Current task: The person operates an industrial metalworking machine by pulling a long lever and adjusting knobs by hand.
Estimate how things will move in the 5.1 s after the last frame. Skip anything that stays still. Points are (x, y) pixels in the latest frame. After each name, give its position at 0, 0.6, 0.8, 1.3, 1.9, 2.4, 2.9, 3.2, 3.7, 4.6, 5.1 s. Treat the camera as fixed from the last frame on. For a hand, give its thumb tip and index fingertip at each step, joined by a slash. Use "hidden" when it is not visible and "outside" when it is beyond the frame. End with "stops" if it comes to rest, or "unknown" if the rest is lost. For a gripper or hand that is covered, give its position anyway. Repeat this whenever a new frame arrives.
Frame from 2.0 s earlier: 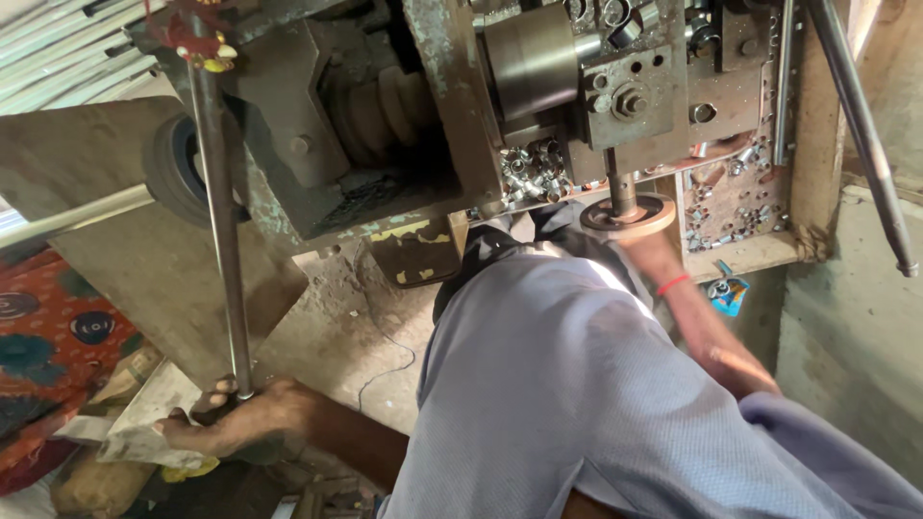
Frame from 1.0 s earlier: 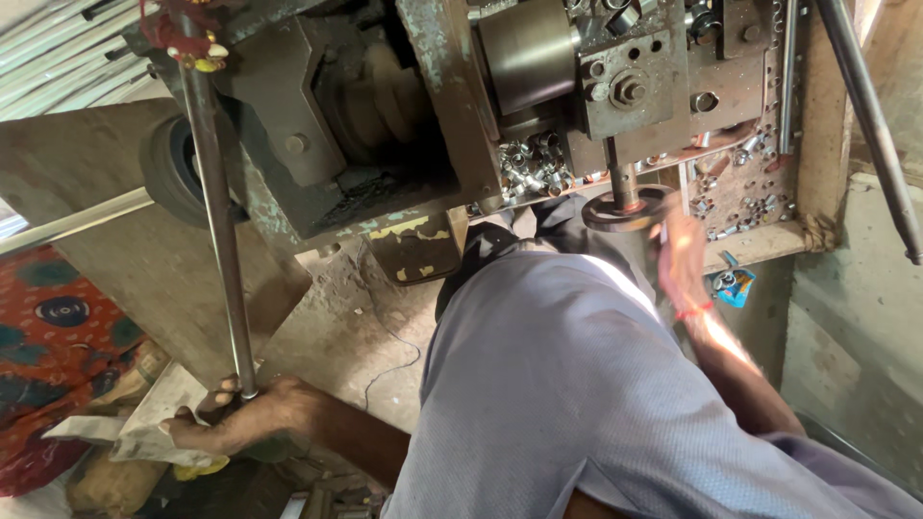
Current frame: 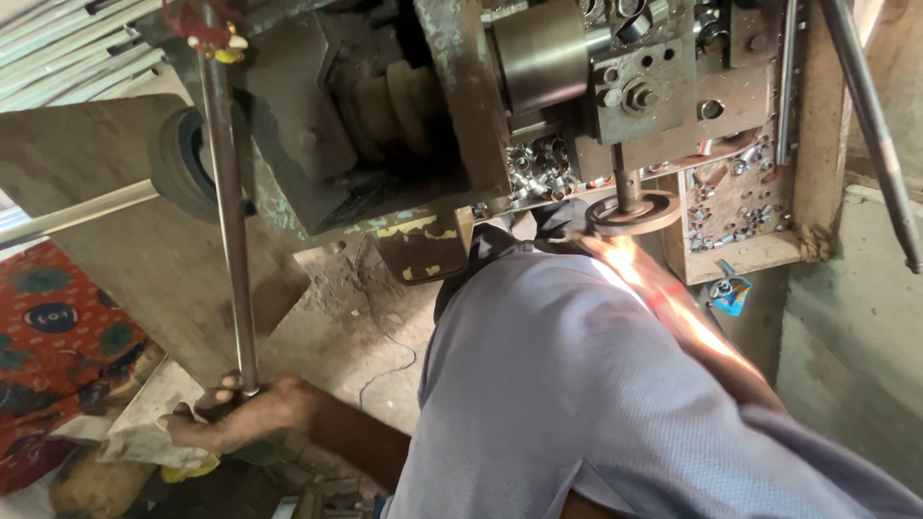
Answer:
left hand: (184, 433)/(167, 413) (170, 427)/(175, 402) (172, 428)/(179, 403) (169, 426)/(173, 402) (182, 432)/(185, 405) (170, 427)/(169, 407) (173, 426)/(177, 403) stops
right hand: (586, 233)/(584, 231) (685, 187)/(652, 223) (713, 174)/(665, 209) (664, 200)/(646, 228) (599, 244)/(585, 241) (605, 232)/(592, 239) (686, 194)/(642, 224) (710, 172)/(659, 203) (608, 217)/(608, 240) (578, 237)/(576, 226) (614, 225)/(603, 232)

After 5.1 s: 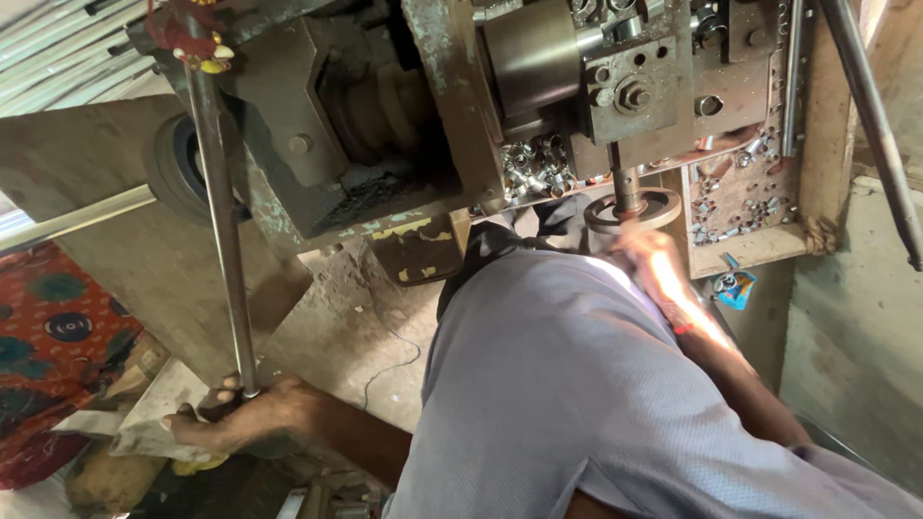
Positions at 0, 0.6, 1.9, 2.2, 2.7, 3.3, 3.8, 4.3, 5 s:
right hand: (611, 222)/(600, 230) (713, 167)/(670, 209) (588, 238)/(579, 232) (609, 222)/(609, 214) (716, 169)/(662, 197) (600, 229)/(592, 238) (597, 245)/(587, 243) (604, 230)/(590, 221) (717, 172)/(665, 198)

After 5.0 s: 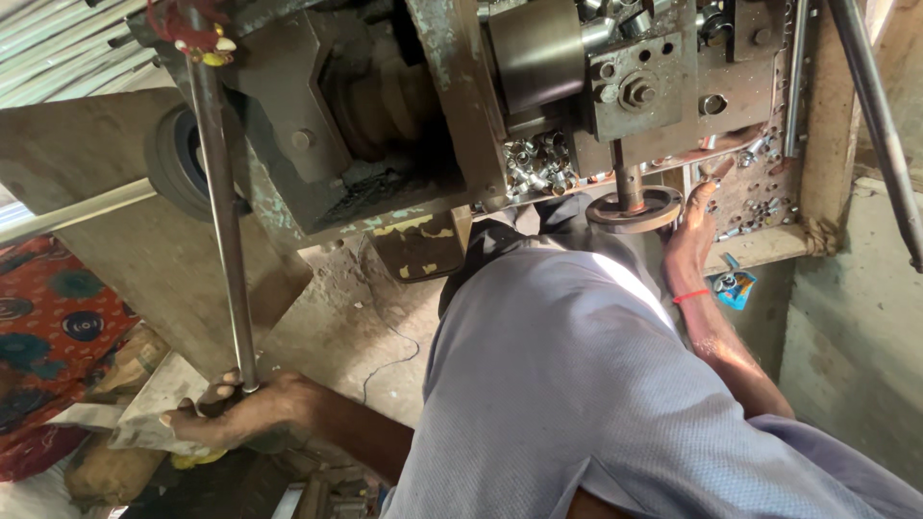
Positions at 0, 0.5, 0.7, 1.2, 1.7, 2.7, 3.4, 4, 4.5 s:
left hand: (170, 421)/(181, 398) (175, 424)/(175, 397) (175, 420)/(185, 396) (208, 404)/(190, 406) (172, 420)/(179, 396) (171, 425)/(181, 395) (171, 419)/(185, 398) (164, 418)/(179, 398) (163, 417)/(178, 399)
right hand: (722, 170)/(668, 196) (690, 185)/(655, 224) (579, 227)/(588, 246) (603, 239)/(609, 237) (618, 216)/(608, 209) (719, 162)/(677, 207) (612, 244)/(600, 243) (617, 220)/(597, 210) (697, 184)/(652, 214)

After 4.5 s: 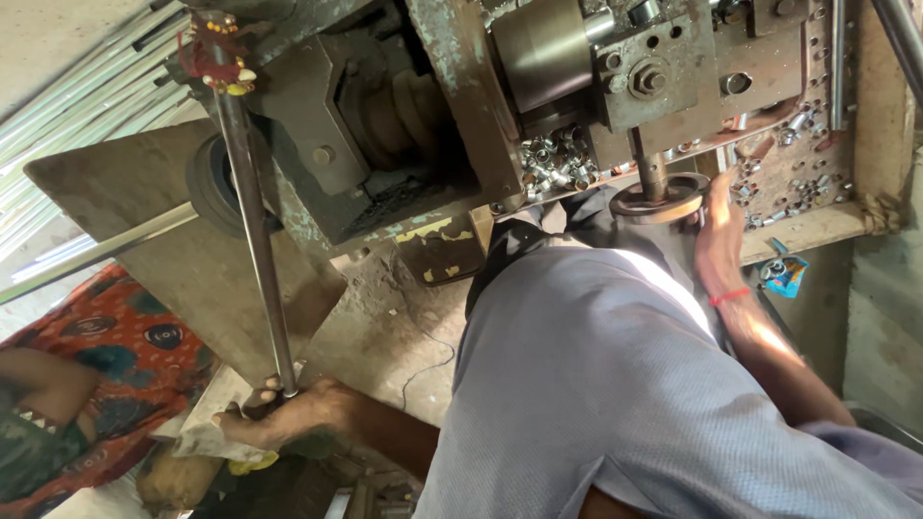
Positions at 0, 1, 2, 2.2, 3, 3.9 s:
long steel lever: (257, 232) (258, 232) (265, 234) (276, 235) (258, 235) (261, 235)
left hand: (220, 420)/(232, 404) (224, 421)/(237, 402) (240, 417)/(240, 398) (267, 426)/(266, 402) (224, 421)/(228, 406) (224, 423)/(227, 400)
right hand: (728, 166)/(683, 200) (648, 191)/(657, 198) (638, 221)/(620, 222) (615, 217)/(615, 214) (630, 201)/(631, 218) (681, 181)/(663, 218)

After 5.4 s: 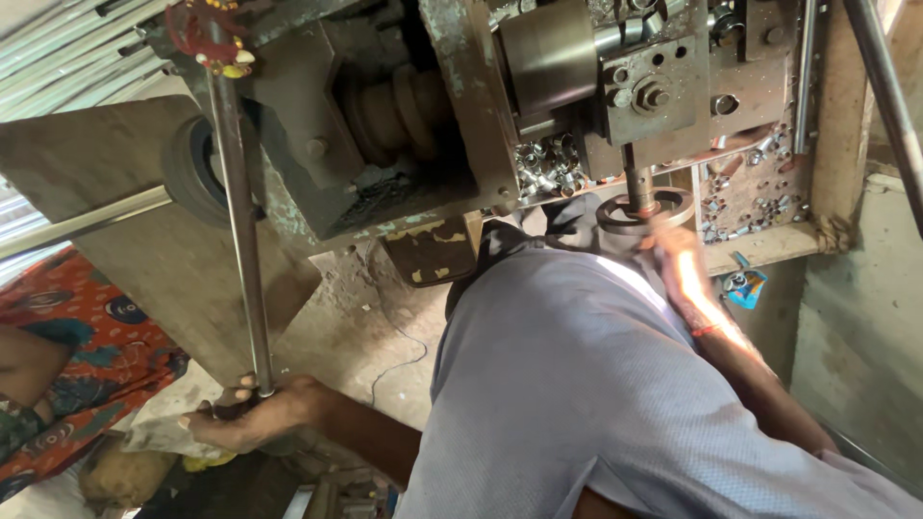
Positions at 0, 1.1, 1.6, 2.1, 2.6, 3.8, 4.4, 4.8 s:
left hand: (196, 430)/(205, 402) (190, 426)/(205, 400) (244, 418)/(208, 412) (190, 422)/(209, 401) (191, 423)/(212, 401) (249, 420)/(209, 411) (193, 423)/(207, 400) (191, 425)/(212, 399)
right hand: (649, 205)/(626, 230) (656, 201)/(653, 202) (621, 215)/(608, 208) (608, 221)/(607, 218) (723, 166)/(674, 201) (621, 221)/(615, 216) (622, 222)/(614, 227) (724, 173)/(678, 210)

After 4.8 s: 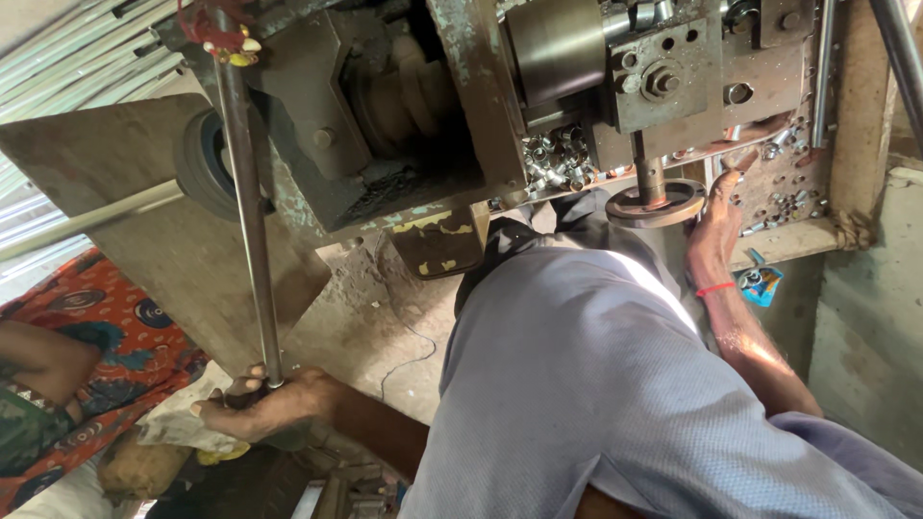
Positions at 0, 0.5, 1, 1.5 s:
right hand: (739, 159)/(692, 198) (639, 203)/(640, 241) (623, 238)/(608, 235) (623, 224)/(609, 227)

